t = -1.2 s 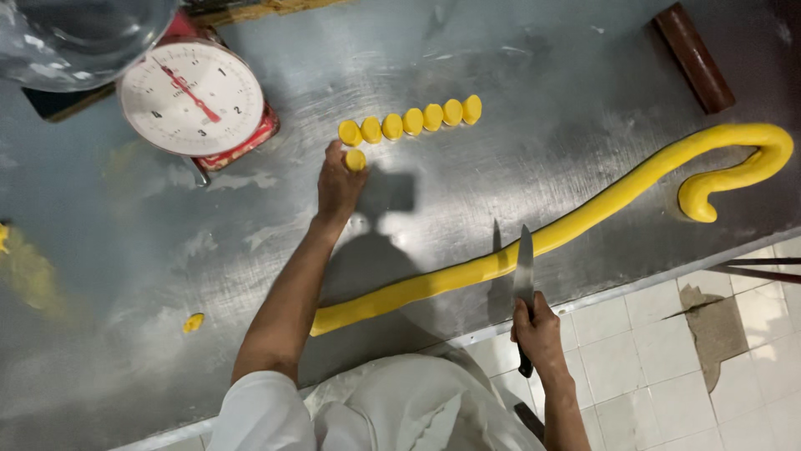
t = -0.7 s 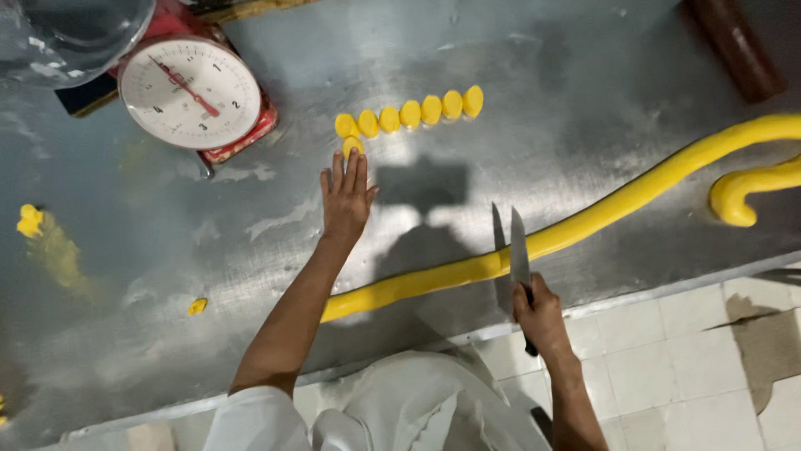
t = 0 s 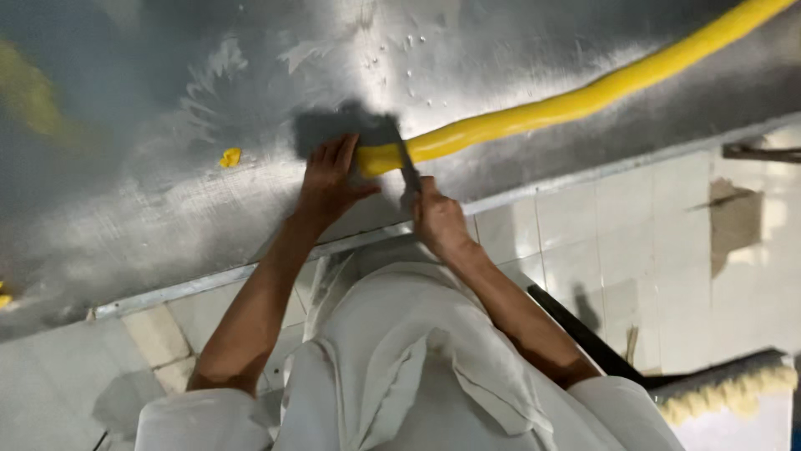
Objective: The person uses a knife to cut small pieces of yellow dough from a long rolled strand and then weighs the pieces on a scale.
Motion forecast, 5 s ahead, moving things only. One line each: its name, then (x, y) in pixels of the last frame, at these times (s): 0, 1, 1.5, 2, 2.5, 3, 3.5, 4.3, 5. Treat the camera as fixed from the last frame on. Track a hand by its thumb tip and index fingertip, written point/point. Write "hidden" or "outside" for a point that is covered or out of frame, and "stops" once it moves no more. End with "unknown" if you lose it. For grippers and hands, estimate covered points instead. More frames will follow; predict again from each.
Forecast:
black-handled knife: (408, 170) (407, 139) (441, 152) (435, 147) (424, 157) (442, 141) (427, 128) (451, 136) (441, 137)
yellow dough piece: hidden (399, 147) (389, 154) hidden hidden hidden (345, 165) stops
yellow dough piece: hidden hidden hidden hidden (407, 142) (401, 146) hidden hidden (365, 149)
left hand: (375, 189)/(355, 138) (405, 162)/(398, 133) (402, 166)/(389, 133) (427, 157)/(416, 120) (413, 154)/(406, 130) (406, 165)/(399, 131) (427, 153)/(415, 127) (416, 162)/(409, 126) (428, 157)/(420, 125)
right hand: (419, 199)/(423, 187) (410, 167)/(420, 160) (440, 183)/(451, 180) (427, 178)/(440, 176) (424, 188)/(434, 178) (438, 176)/(449, 170) (424, 163)/(436, 155) (444, 165)/(455, 163) (440, 170)/(452, 166)

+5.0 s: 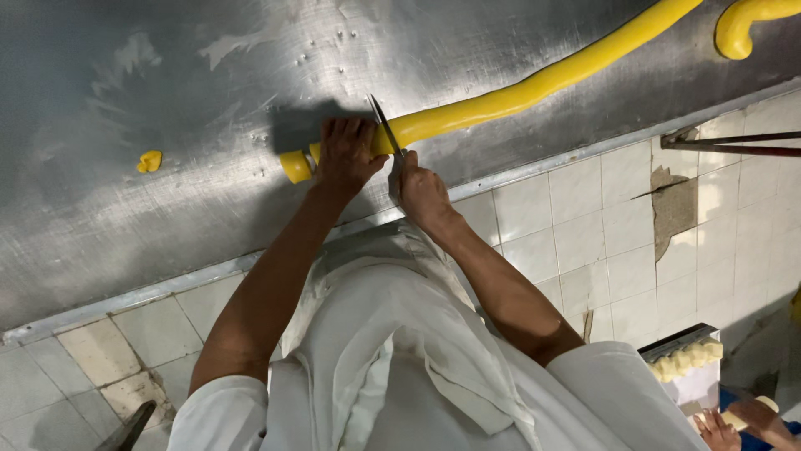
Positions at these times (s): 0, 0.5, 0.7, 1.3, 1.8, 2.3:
black-handled knife: (394, 143) (388, 147) (387, 148) (484, 89) (480, 108) (480, 108)
yellow dough piece: (318, 154) (318, 158) (318, 164) (339, 160) (343, 154) (349, 146)
yellow dough piece: (380, 140) (380, 144) (379, 147) (391, 153) (369, 182) (441, 145)
left hand: (385, 159)/(374, 127) (391, 167)/(372, 124) (390, 163)/(372, 128) (359, 172)/(336, 124) (360, 188)/(353, 164) (356, 155)/(343, 132)
right hand: (398, 172)/(410, 168) (394, 175)/(406, 169) (390, 170)/(398, 163) (489, 115)/(492, 93) (378, 196)/(365, 161) (449, 136)/(439, 132)

